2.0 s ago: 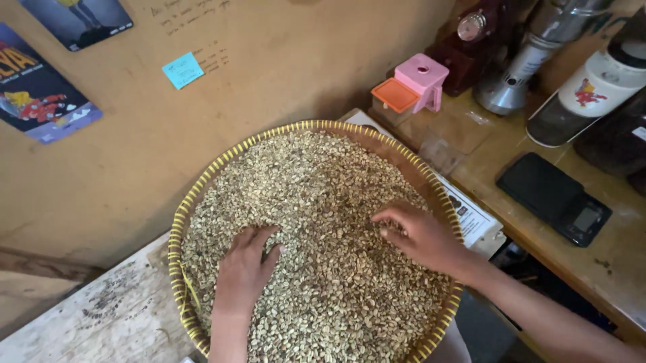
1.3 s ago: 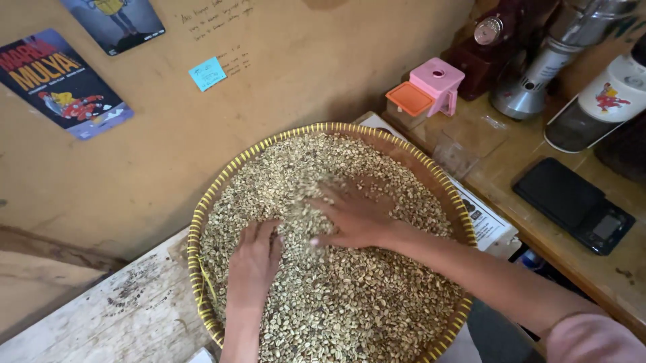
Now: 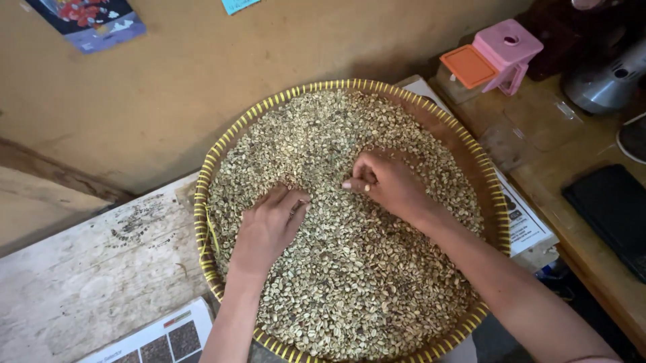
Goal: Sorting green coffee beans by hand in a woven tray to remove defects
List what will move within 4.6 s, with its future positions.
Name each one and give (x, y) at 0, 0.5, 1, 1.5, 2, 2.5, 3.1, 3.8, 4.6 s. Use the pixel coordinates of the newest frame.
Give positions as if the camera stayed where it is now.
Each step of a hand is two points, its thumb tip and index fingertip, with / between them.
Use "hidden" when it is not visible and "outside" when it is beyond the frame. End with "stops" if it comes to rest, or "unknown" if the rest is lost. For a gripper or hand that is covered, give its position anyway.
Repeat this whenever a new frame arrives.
small bunch of defective coffee beans: (367, 188) (381, 207) (383, 216) (384, 213) (386, 200) (383, 206) (383, 195) hidden hidden
left hand: (304, 211)/(308, 207) (303, 212)/(309, 207) (304, 209)/(308, 203) (304, 213)/(309, 208) (304, 211)/(309, 204) (304, 211)/(309, 204) (337, 223)/(339, 220) (338, 227)/(334, 226) (340, 230)/(343, 230)
right hand: (348, 184)/(356, 178) (366, 211)/(369, 211) (373, 223)/(371, 218) (378, 216)/(377, 216) (379, 212)/(373, 214) (375, 223)/(370, 218) (375, 209)/(369, 204) (354, 221)/(345, 216) (360, 192)/(354, 194)

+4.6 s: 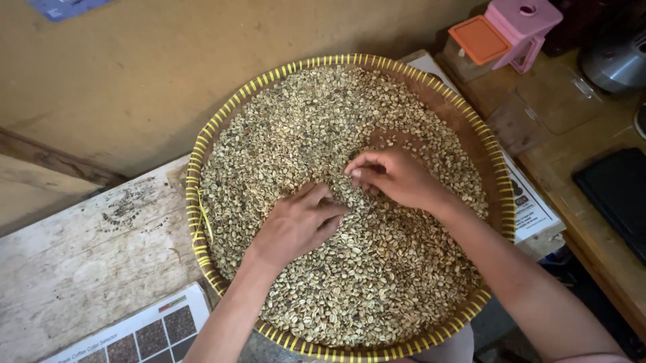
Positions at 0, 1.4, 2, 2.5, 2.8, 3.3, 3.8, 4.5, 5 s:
left hand: (336, 216)/(339, 217) (311, 180)/(316, 177) (289, 191)/(306, 180) (295, 187)/(299, 183) (294, 188)/(296, 184) (299, 190)/(300, 185) (303, 194)/(304, 191) (307, 197)/(303, 191) (303, 199)/(303, 195)
right hand: (358, 177)/(351, 179) (353, 179)/(338, 180) (369, 161)/(366, 154) (334, 189)/(340, 173) (327, 232)/(315, 197) (352, 174)/(351, 163) (333, 218)/(323, 209) (328, 223)/(318, 219) (333, 221)/(321, 210)

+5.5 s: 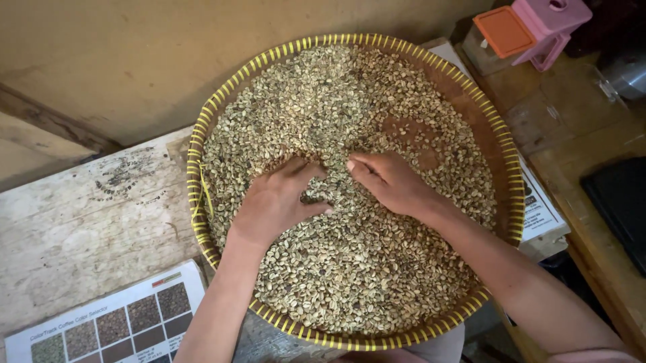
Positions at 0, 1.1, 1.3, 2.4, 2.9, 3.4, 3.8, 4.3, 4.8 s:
left hand: (331, 205)/(323, 180) (320, 195)/(322, 192) (314, 192)/(314, 190) (316, 191)/(316, 190) (319, 191)/(317, 185) (336, 203)/(340, 197) (328, 193)/(333, 186) (357, 206)/(367, 197) (299, 163)/(323, 154)
right hand: (357, 165)/(345, 157) (352, 181)/(348, 177) (345, 187)/(336, 182) (338, 199)/(331, 186) (343, 184)/(339, 185) (380, 129)/(386, 142) (389, 134)/(380, 135) (382, 148)/(369, 153) (365, 168)/(361, 165)

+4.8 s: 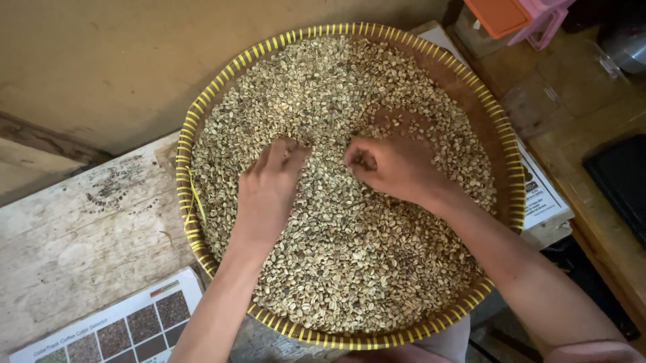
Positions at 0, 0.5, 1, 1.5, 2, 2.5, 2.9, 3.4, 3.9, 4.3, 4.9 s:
small bunch of defective coffee beans: hidden hidden hidden hidden hidden hidden hidden (354, 187) (366, 165) hidden hidden
left hand: (285, 165)/(309, 154) (268, 166)/(292, 156) (297, 176)/(301, 174) (297, 175)/(301, 171) (293, 176)/(300, 172) (300, 187)/(302, 179) (302, 186)/(302, 183) (323, 188)/(325, 186) (307, 181)/(307, 180) (313, 199)/(310, 197) (292, 179)/(294, 176)
right hand: (355, 165)/(350, 162) (354, 160)/(346, 156) (329, 191)/(324, 182) (334, 189)/(325, 183) (339, 168)/(335, 165) (347, 158)/(344, 166) (351, 156)/(343, 147) (338, 171)/(322, 184) (353, 152)/(336, 155) (346, 161)/(341, 156) (347, 200)/(333, 200)

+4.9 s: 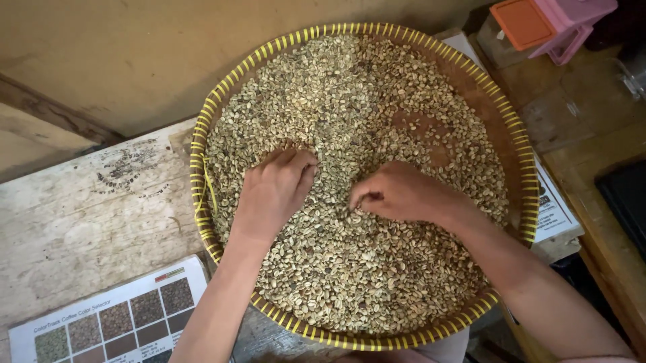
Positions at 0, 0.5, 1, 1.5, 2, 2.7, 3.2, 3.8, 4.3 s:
left hand: (309, 175)/(311, 173) (307, 177)/(313, 172) (323, 180)/(321, 176) (343, 197)/(337, 188) (324, 184)/(326, 180) (329, 184)/(329, 180) (325, 190)/(329, 184) (329, 189)/(331, 179) (314, 172)/(318, 172)
right hand: (362, 201)/(348, 200) (360, 185)/(349, 172) (348, 195)/(343, 188) (359, 182)/(350, 174) (360, 184)/(356, 188) (364, 176)/(357, 178) (373, 153)/(367, 168) (367, 163)/(350, 166) (351, 216)/(347, 192)

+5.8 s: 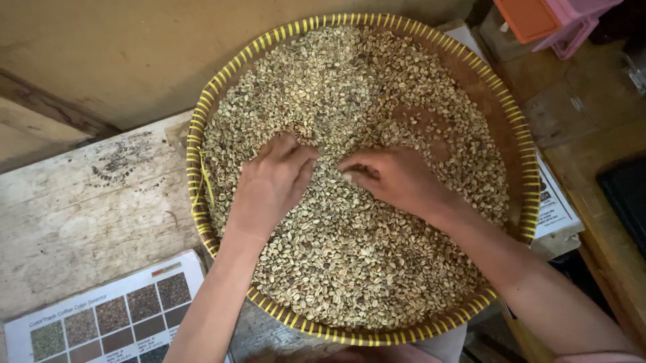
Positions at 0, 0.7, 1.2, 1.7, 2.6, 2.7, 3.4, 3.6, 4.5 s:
left hand: (308, 166)/(315, 162) (310, 171)/(316, 169) (294, 157)/(321, 153) (316, 166)/(320, 162) (315, 182)/(321, 175) (316, 182)/(322, 177) (316, 183)/(322, 176) (316, 183)/(322, 175) (317, 175)/(321, 171)
right hand: (348, 176)/(337, 167) (360, 167)/(352, 163) (354, 177)/(345, 167) (339, 186)/(333, 172) (358, 175)/(351, 167) (353, 180)/(342, 174) (342, 192)/(335, 186) (341, 191)/(333, 187) (370, 141)/(360, 163)

